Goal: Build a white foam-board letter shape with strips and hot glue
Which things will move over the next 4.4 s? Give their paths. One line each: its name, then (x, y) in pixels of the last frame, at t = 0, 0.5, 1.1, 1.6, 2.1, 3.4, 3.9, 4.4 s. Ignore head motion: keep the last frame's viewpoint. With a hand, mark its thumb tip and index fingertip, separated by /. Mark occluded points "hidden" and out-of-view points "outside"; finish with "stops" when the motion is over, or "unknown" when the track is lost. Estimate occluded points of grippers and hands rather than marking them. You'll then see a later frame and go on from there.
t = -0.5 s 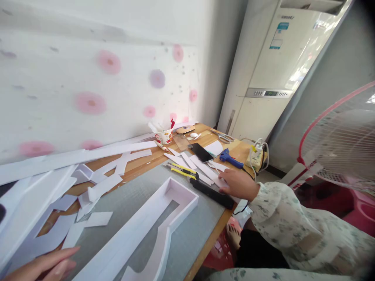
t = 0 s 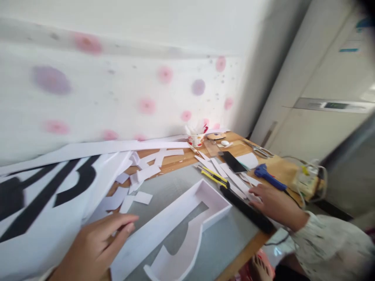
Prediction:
short white foam-board strip: (148, 173) (148, 173) (148, 173) (148, 173) hidden (200, 206) (197, 212) (198, 210)
left hand: (133, 228)/(135, 222) (130, 226)/(138, 227) (127, 229)/(136, 231) (129, 223)/(137, 223) (125, 218)/(135, 218) unknown
right hand: (252, 200)/(249, 194) (192, 159)/(191, 154) (171, 153)/(170, 148) (153, 173)/(150, 166) unknown

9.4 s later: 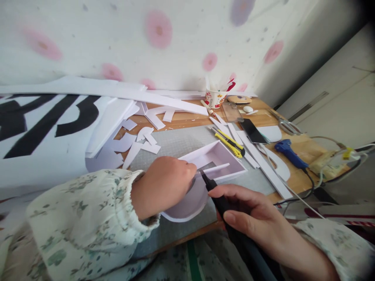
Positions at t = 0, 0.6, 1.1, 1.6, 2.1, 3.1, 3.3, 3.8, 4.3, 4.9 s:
short white foam-board strip: (210, 171) (220, 166) (246, 207) (239, 206) (239, 206) (241, 203) (241, 203) (243, 201) (250, 200) (230, 164)
black craft knife: (233, 221) (265, 258) outside outside outside (258, 270) (255, 267) (254, 267) (261, 210) (268, 163)
left hand: (187, 177)/(183, 183) (199, 172)/(190, 179) (221, 220)/(217, 232) (220, 218)/(213, 226) (219, 216)/(212, 222) (223, 217)/(225, 213) (225, 216)/(222, 216) (227, 207)/(228, 212) (231, 199)/(234, 201) (212, 159)/(206, 149)
right hand: (221, 212)/(210, 196) (238, 229)/(220, 204) outside/(255, 267) unknown

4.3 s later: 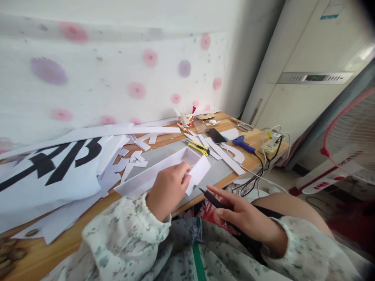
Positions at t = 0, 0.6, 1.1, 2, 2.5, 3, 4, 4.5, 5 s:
short white foam-board strip: (198, 173) (176, 152) (182, 158) (180, 163) stops
black craft knife: (220, 186) (223, 155) hidden hidden hidden hidden (210, 160) stops
small white foam-board offcut: hidden (169, 167) (171, 171) (122, 165) stops
left hand: (188, 175)/(190, 175) (166, 151)/(163, 148) (169, 154)/(167, 149) (170, 167)/(171, 167) (171, 166)/(172, 170) (170, 168)/(172, 173) (172, 168)/(174, 176) stops

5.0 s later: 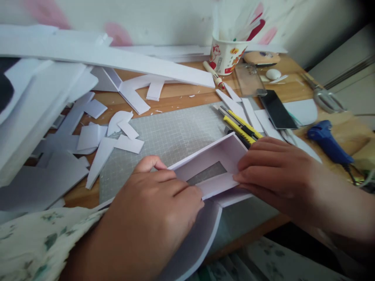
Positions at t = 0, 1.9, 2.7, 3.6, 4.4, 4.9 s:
short white foam-board strip: (216, 185) (193, 206) (199, 221) (198, 227) (202, 242) (199, 246)
blue hot glue gun: (329, 141) outside (343, 196) (343, 203) (346, 203) (368, 228)
left hand: (200, 200)/(199, 205) (192, 255)/(180, 219) (190, 268)/(186, 228) unknown

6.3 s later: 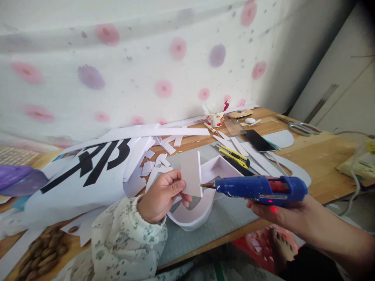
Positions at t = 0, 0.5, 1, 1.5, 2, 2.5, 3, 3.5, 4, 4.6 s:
short white foam-board strip: (191, 173) (190, 172) (190, 173) (191, 174) (191, 173) (190, 171) (190, 173) (191, 176) (192, 178) (195, 184)
blue hot glue gun: (261, 190) (262, 194) (264, 192) (264, 189) (265, 190) (265, 196) (268, 192) (267, 192) (268, 191) (269, 187)
left hand: (188, 181)/(187, 185) (188, 181)/(186, 184) (187, 182)/(186, 185) (189, 183)/(188, 184) (188, 183)/(186, 185) (187, 181)/(184, 185) (186, 182)/(186, 186) (188, 185)/(187, 189) (189, 185)/(190, 186) (189, 189)/(188, 191)
right hand: (249, 204)/(252, 207) (253, 214)/(249, 206) (252, 210)/(250, 207) (250, 206)/(246, 199) (251, 207)/(242, 191) (253, 212)/(246, 197) (253, 209)/(254, 208) (254, 208)/(244, 194) (255, 207)/(256, 206) (254, 200)/(258, 204)

